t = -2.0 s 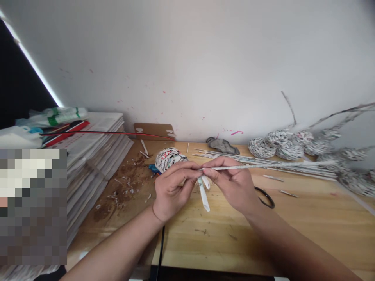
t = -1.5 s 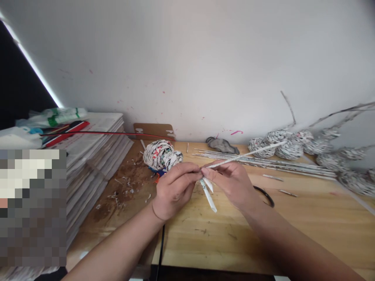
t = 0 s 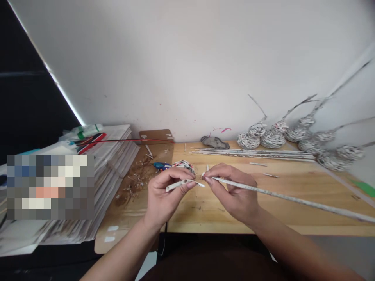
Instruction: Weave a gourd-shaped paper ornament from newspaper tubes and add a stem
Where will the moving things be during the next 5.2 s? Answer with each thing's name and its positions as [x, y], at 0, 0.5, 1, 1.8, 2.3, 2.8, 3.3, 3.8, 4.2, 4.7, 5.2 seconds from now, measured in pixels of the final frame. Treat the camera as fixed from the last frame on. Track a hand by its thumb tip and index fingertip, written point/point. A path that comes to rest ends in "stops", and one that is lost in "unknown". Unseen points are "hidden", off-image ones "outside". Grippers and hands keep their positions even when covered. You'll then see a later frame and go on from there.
woven newspaper gourd: [183, 168] [193, 186] [187, 184] [186, 193] [186, 194] [184, 197] [184, 194] [176, 196] [166, 192] [141, 183] [133, 191]
long pale newspaper tube: [281, 197] [290, 235] [270, 206] [258, 200] [257, 199] [254, 195] [193, 177] [212, 194] [233, 213] [215, 217] [184, 213]
left hand: [195, 183]/[191, 181] [200, 191]/[198, 186] [195, 187]/[191, 189] [195, 179]/[191, 182] [190, 176]/[190, 175] [188, 176]/[190, 174] [189, 179]/[190, 179] [183, 182]/[184, 176] [182, 190]/[175, 188] [169, 196]/[170, 198] [157, 211]/[164, 215]
right hand: [208, 180]/[206, 177] [210, 190]/[201, 189] [205, 181]/[205, 192] [198, 177]/[196, 178] [198, 182]/[188, 175] [201, 184]/[184, 175] [194, 178]/[190, 178] [194, 174]/[194, 179] [180, 176]/[188, 180] [162, 180]/[173, 185] [144, 183]/[158, 188]

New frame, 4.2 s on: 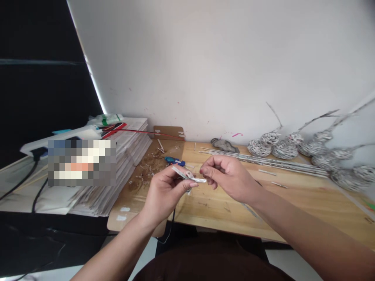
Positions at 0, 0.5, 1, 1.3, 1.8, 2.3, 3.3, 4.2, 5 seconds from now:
woven newspaper gourd: [184, 181] [163, 170] [155, 175] [145, 174] [124, 184] [121, 186] [119, 184] stops
long pale newspaper tube: [247, 207] [230, 208] [201, 201] [201, 214] [172, 216] [172, 212] [163, 186] hidden [188, 200]
blue hot glue gun: [175, 162] [175, 162] [175, 162] [175, 162] [175, 162] [174, 164] [204, 195] [195, 205] [201, 183]
left hand: [198, 181]/[192, 179] [186, 185]/[188, 186] [174, 197]/[181, 201] [170, 201]/[177, 203] [145, 198]/[153, 197] [139, 195]/[144, 195] [147, 181]/[152, 177] [150, 179]/[160, 178] [150, 179]/[158, 176]
right hand: [199, 168]/[204, 174] [183, 169]/[191, 176] [168, 170]/[177, 177] [155, 172]/[167, 176] [175, 159]/[177, 167] [172, 171]/[178, 174] [200, 218]/[194, 210] [198, 216]/[198, 217] [203, 191]/[202, 206]

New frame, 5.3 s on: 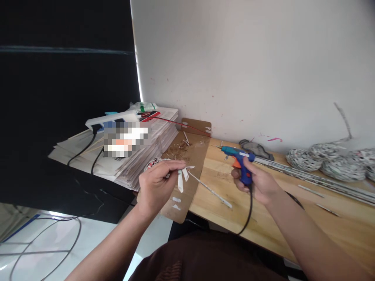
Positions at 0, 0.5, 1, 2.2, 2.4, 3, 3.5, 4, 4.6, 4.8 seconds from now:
woven newspaper gourd: [155, 165] [170, 170] [181, 173] [186, 183] [187, 183] [173, 181] [171, 181] [168, 184] [171, 181] [171, 181]
long pale newspaper tube: [210, 190] [214, 205] [228, 202] [301, 195] [302, 195] [285, 197] [301, 205] [288, 190] [303, 197] [301, 203]
blue hot glue gun: [241, 160] [205, 158] [209, 160] stops
left hand: [177, 170]/[185, 167] [187, 188]/[197, 188] [203, 192]/[210, 194] [205, 181]/[212, 180] [207, 181]/[213, 180] [209, 182]/[216, 182] [208, 183]/[213, 182] [208, 180]/[208, 181] [212, 181]/[212, 184] [212, 182]/[212, 183]
right hand: [238, 158]/[234, 170] [205, 158]/[207, 165] [201, 183]/[197, 179] [231, 195]/[224, 191] [231, 194]/[224, 190] [234, 193]/[224, 193] [239, 192]/[236, 204] [228, 211]/[219, 204] [219, 184]/[217, 181] [222, 183]/[221, 186]

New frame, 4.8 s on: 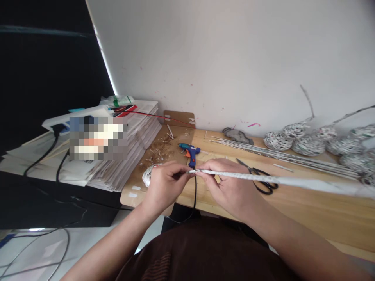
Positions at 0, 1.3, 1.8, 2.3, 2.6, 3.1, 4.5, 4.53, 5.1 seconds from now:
woven newspaper gourd: [149, 176] [160, 167] [159, 162] [162, 162] [162, 163] [170, 176] [170, 176] [170, 175] [169, 173]
long pale newspaper tube: [270, 180] [237, 120] [252, 217] [236, 227] [248, 211] [100, 116] [118, 71] [118, 71] [153, 81]
left hand: [193, 172]/[193, 173] [192, 171]/[191, 174] [186, 171]/[192, 171] [189, 176]/[193, 176] [183, 168]/[184, 166] [178, 158]/[176, 155] [177, 164]/[176, 161] stops
right hand: [200, 171]/[200, 175] [190, 174]/[193, 165] [196, 175]/[195, 171] [196, 181]/[194, 180] [201, 171]/[202, 165] [202, 160]/[203, 172] [191, 165]/[190, 168] [191, 166]/[189, 169] [204, 158]/[198, 158]

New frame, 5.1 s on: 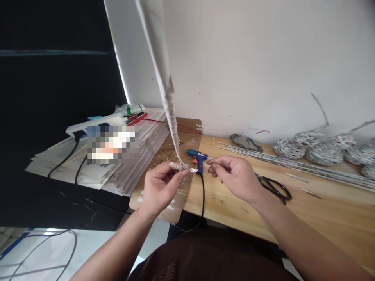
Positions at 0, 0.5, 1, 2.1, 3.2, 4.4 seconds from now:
woven newspaper gourd: [179, 180] [180, 179] [173, 174] [182, 178] [179, 172] [194, 188]
long pale newspaper tube: [166, 94] [163, 90] [236, 119] [81, 125] [145, 162] [179, 105]
left hand: [187, 172]/[187, 169] [187, 172]/[187, 168] [189, 174]/[190, 169] [181, 171]/[183, 169] [170, 170]/[169, 168] [191, 175]/[191, 177]
right hand: [212, 165]/[206, 165] [211, 166]/[209, 164] [201, 172]/[199, 172] [209, 173]/[211, 180] [227, 169]/[229, 176] [197, 181]/[194, 178]

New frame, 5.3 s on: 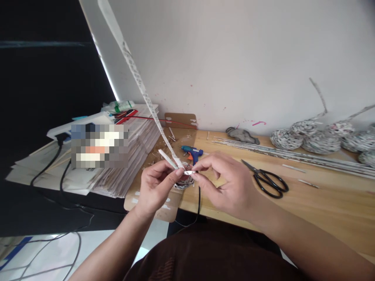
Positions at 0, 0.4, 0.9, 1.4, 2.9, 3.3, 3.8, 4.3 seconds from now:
woven newspaper gourd: [183, 180] [179, 177] [173, 167] [171, 168] [162, 178] [160, 179] [164, 181] [165, 181]
long pale newspaper tube: [139, 82] [140, 78] [143, 84] [142, 141] [123, 85] [160, 87] [183, 86] [175, 84]
long newspaper tube with black print: hidden hidden hidden hidden [263, 165] [262, 170] [268, 180] [271, 179]
left hand: [182, 171]/[185, 169] [183, 174]/[186, 170] [182, 176]/[186, 169] [173, 166]/[172, 163] [170, 173]/[171, 171] [174, 175]/[175, 169] [179, 178]/[181, 171] [180, 177]/[181, 170]
right hand: [196, 175]/[195, 174] [198, 176]/[193, 176] [201, 164]/[202, 168] [250, 152]/[244, 151] [205, 175]/[196, 171] [202, 178]/[194, 174] [202, 179]/[195, 178] [206, 181]/[199, 180]

